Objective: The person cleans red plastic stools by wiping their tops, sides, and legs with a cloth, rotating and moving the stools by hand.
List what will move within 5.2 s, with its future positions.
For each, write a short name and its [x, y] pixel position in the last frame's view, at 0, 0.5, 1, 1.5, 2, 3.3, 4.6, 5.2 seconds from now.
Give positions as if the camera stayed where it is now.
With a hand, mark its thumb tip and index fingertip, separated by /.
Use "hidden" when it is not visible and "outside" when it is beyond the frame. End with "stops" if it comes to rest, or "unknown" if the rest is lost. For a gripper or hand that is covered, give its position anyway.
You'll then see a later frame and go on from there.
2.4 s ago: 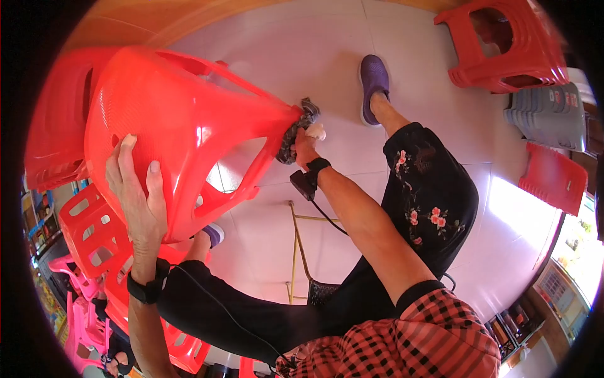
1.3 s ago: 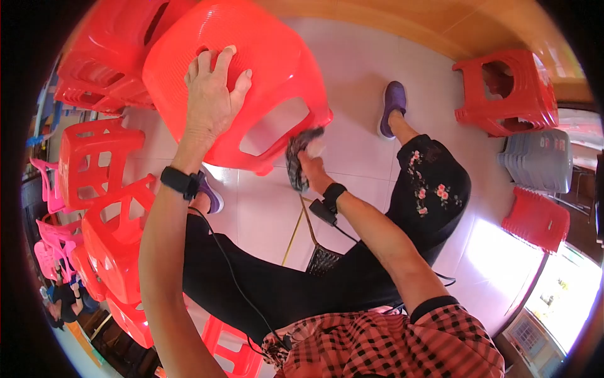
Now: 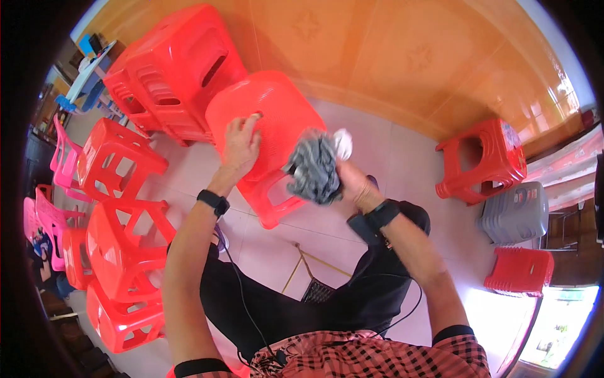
red plastic stool: [269, 137] [264, 134] [279, 164] [266, 168] [281, 163] [286, 162] [253, 157] [248, 173]
grey striped and white cloth: [317, 166] [271, 119] [268, 188] [266, 103] [257, 168] [272, 181] [326, 174] [333, 160]
left hand: [257, 133]/[255, 114] [231, 142]/[217, 138] [248, 185]/[232, 174] [243, 189]/[232, 179] [242, 190]/[236, 178] [250, 193]/[242, 180] [222, 146]/[208, 134] [278, 153]/[276, 129]
right hand: [324, 148]/[311, 149] [257, 128]/[271, 115] [268, 200]/[268, 169] [255, 106]/[268, 96] [252, 195]/[255, 174] [269, 208]/[272, 186] [322, 160]/[319, 167] [336, 145]/[336, 148]

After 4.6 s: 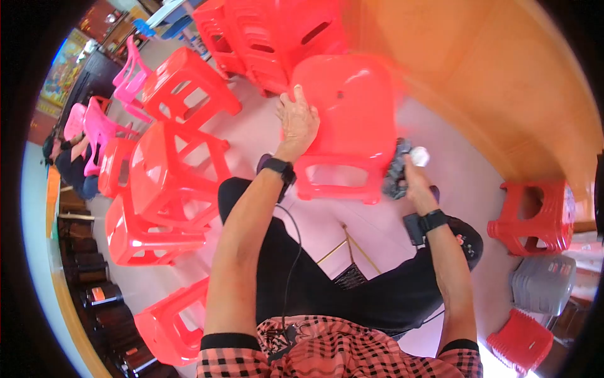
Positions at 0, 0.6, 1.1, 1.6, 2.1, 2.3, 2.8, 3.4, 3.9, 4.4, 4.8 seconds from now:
red plastic stool: [344, 123] [323, 132] [317, 136] [268, 134] [264, 126] [261, 126] [247, 127] [210, 174] [199, 191] [192, 189] [192, 189]
grey striped and white cloth: [403, 167] [418, 156] [413, 162] [410, 162] [410, 161] [411, 162] [410, 162] [408, 162] [407, 162] [405, 165] [399, 167]
left hand: [314, 102]/[304, 86] [368, 129]/[374, 105] [353, 141]/[363, 116] [267, 131]/[282, 109] [266, 130]/[271, 102] [268, 129]/[268, 102] [258, 131]/[255, 103] [214, 180]/[198, 162] [199, 202]/[183, 187] [244, 181]/[235, 161] [249, 187]/[240, 169]
right hand: [404, 152]/[399, 158] [426, 141]/[423, 144] [420, 146]/[419, 150] [418, 147]/[416, 151] [417, 146]/[415, 151] [419, 145]/[416, 150] [421, 145]/[417, 148] [415, 142]/[410, 147] [416, 144]/[411, 147] [413, 145]/[407, 150] [402, 147]/[397, 150]

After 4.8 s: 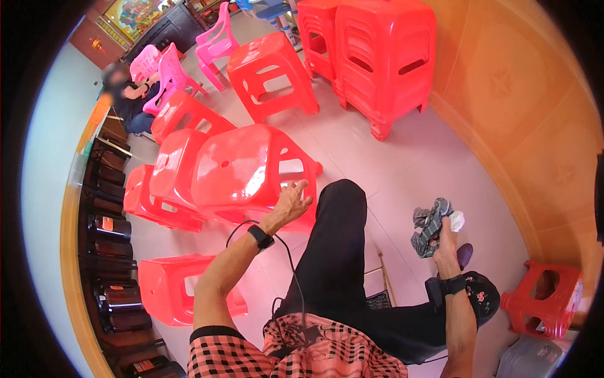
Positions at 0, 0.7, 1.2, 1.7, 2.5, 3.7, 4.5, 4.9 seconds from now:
grey striped and white cloth: [433, 227] [435, 226] [436, 226] [438, 226] [433, 224] [428, 226] [434, 223] [453, 217]
stack of red plastic stools: [385, 64] [385, 64] [385, 64] [385, 64] [385, 64] [381, 75] [384, 72] [395, 92]
left hand: [308, 196]/[305, 179] [369, 191]/[359, 181] [370, 187]/[367, 174] [315, 106]/[306, 104] [371, 77]/[362, 73] [375, 84]/[374, 75] [396, 109]/[393, 99] [417, 162]/[414, 146]
right hand: [442, 212]/[437, 212] [444, 214]/[440, 209] [446, 213]/[442, 209] [448, 213]/[446, 210] [446, 214]/[437, 213] [441, 219]/[433, 218] [447, 215]/[438, 214] [466, 207]/[457, 205]

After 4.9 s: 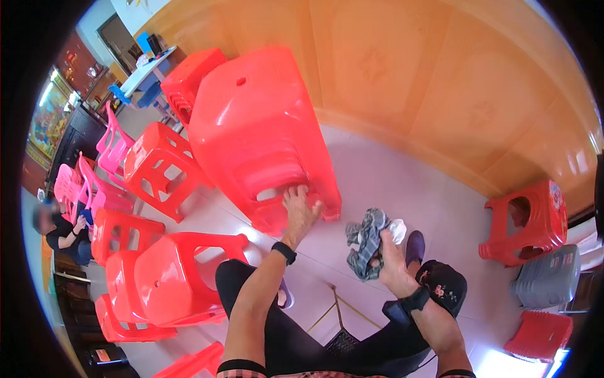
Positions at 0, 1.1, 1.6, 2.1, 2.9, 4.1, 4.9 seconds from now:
grey striped and white cloth: [371, 243] [384, 224] [381, 228] [383, 224] [365, 249] [383, 148] [354, 114]
stack of red plastic stools: [264, 140] [281, 176] [288, 169] [287, 170] [284, 157] [278, 150] [279, 157]
left hand: [315, 200]/[305, 186] [337, 267]/[335, 255] [204, 137]/[196, 133] [214, 130]/[215, 133] [194, 168]/[194, 147] [201, 156]/[210, 171] [201, 143]/[216, 155]
right hand: [380, 226]/[370, 229] [399, 204]/[385, 207] [398, 209]/[377, 211] [396, 210]/[379, 208] [379, 233]/[361, 236] [384, 142]/[371, 151] [347, 99]/[341, 111]

